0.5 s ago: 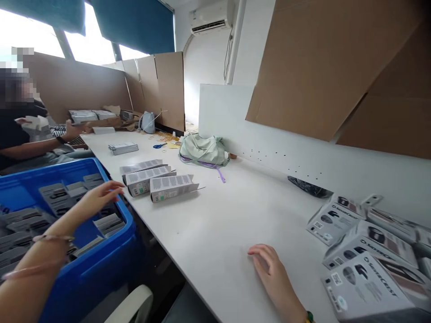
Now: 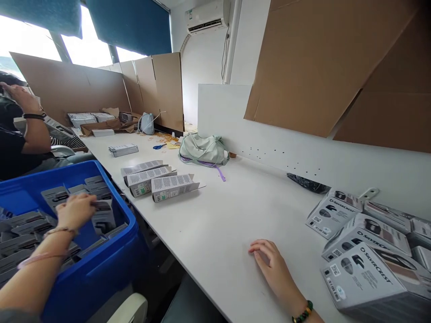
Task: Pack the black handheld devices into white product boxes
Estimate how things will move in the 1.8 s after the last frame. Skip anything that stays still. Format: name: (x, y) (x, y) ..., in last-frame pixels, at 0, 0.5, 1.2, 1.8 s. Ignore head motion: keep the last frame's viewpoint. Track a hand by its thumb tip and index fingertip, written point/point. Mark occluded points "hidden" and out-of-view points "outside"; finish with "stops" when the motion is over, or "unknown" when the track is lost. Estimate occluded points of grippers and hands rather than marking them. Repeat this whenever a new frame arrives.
white product box: (103, 216) (161, 227) (262, 244) (262, 245)
right hand: (254, 249)/(248, 254) (254, 271)/(252, 226) (269, 245)/(261, 223) (266, 244)/(261, 226)

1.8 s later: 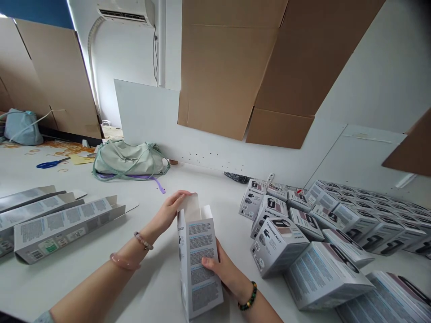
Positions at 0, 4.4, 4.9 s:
white product box: (199, 262) (211, 232) (191, 211)
left hand: (188, 195)/(192, 198) (211, 235)/(209, 201) (191, 213)/(178, 177)

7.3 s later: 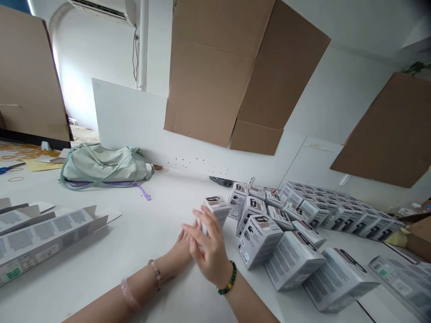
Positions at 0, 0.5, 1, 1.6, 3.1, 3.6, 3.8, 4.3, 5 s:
white product box: (47, 244) (47, 244) (41, 240) (198, 249) (195, 249) (202, 232) stops
right hand: (192, 237)/(179, 225) (187, 250)/(183, 232) (184, 256)/(180, 240) (200, 246)/(194, 221) (199, 251)/(199, 216) (202, 255)/(197, 222) (199, 255)/(197, 223) (200, 249)/(201, 226) (196, 251)/(199, 227)

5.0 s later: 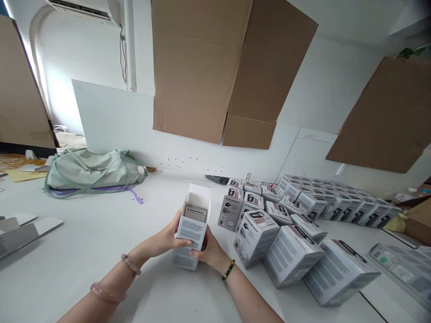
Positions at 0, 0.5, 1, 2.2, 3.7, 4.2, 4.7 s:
white product box: (191, 233) (191, 233) (172, 207) (190, 225) (187, 229) (230, 221) (230, 221)
white product box: (19, 236) (19, 236) (19, 236) (19, 236) (19, 236) (19, 236) (92, 234)
black handheld device: hidden (191, 181) (191, 181) (179, 180) hidden hidden hidden
left hand: (192, 241)/(195, 214) (193, 236)/(193, 208) (174, 202)/(167, 196) (189, 229)/(173, 195) (186, 224)/(183, 204) (184, 252)/(194, 239) unknown
right hand: (188, 254)/(193, 228) (188, 252)/(191, 226) (195, 231)/(193, 228) (211, 171)/(206, 167) (186, 235)/(179, 216) (180, 255)/(169, 246) (174, 266)/(168, 253)

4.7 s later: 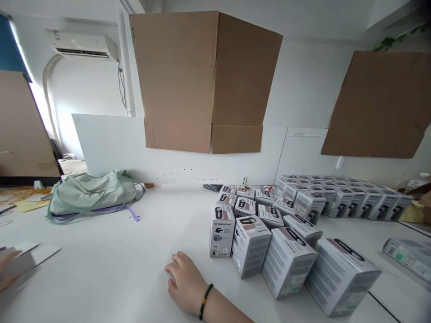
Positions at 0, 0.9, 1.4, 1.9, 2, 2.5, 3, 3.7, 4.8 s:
white product box: (64, 263) (182, 242) (158, 265) (153, 267) (152, 268) (147, 267) (103, 302) stops
white product box: outside outside outside outside outside outside outside (171, 243) (160, 262)
right hand: (167, 285)/(162, 271) (174, 256)/(192, 222) (163, 280)/(164, 248) (165, 278)/(166, 251) (165, 279)/(166, 251) (169, 267)/(168, 249) (159, 266)/(148, 261) (172, 264)/(185, 222) (166, 287)/(172, 237)

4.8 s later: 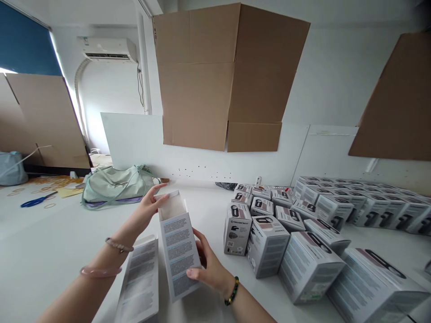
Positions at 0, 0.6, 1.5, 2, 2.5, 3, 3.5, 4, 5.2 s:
white product box: (140, 281) (140, 281) (164, 258) (157, 235) (162, 239) (169, 241) (174, 238) (173, 241) (224, 202)
white product box: (179, 251) (101, 214) (91, 261) stops
black handheld device: hidden hidden (198, 194) (198, 194) (186, 198) (164, 205) (179, 224) hidden hidden
left hand: (167, 192)/(167, 185) (97, 212)/(100, 208) (165, 237)/(153, 218) (165, 214)/(159, 204) (172, 228)/(167, 207) (174, 229)/(165, 207) (174, 230)/(177, 226) (170, 230)/(174, 219) (185, 249)/(194, 238)
right hand: (187, 275)/(190, 229) (185, 266)/(184, 233) (167, 279)/(178, 235) (193, 215)/(197, 204) unknown

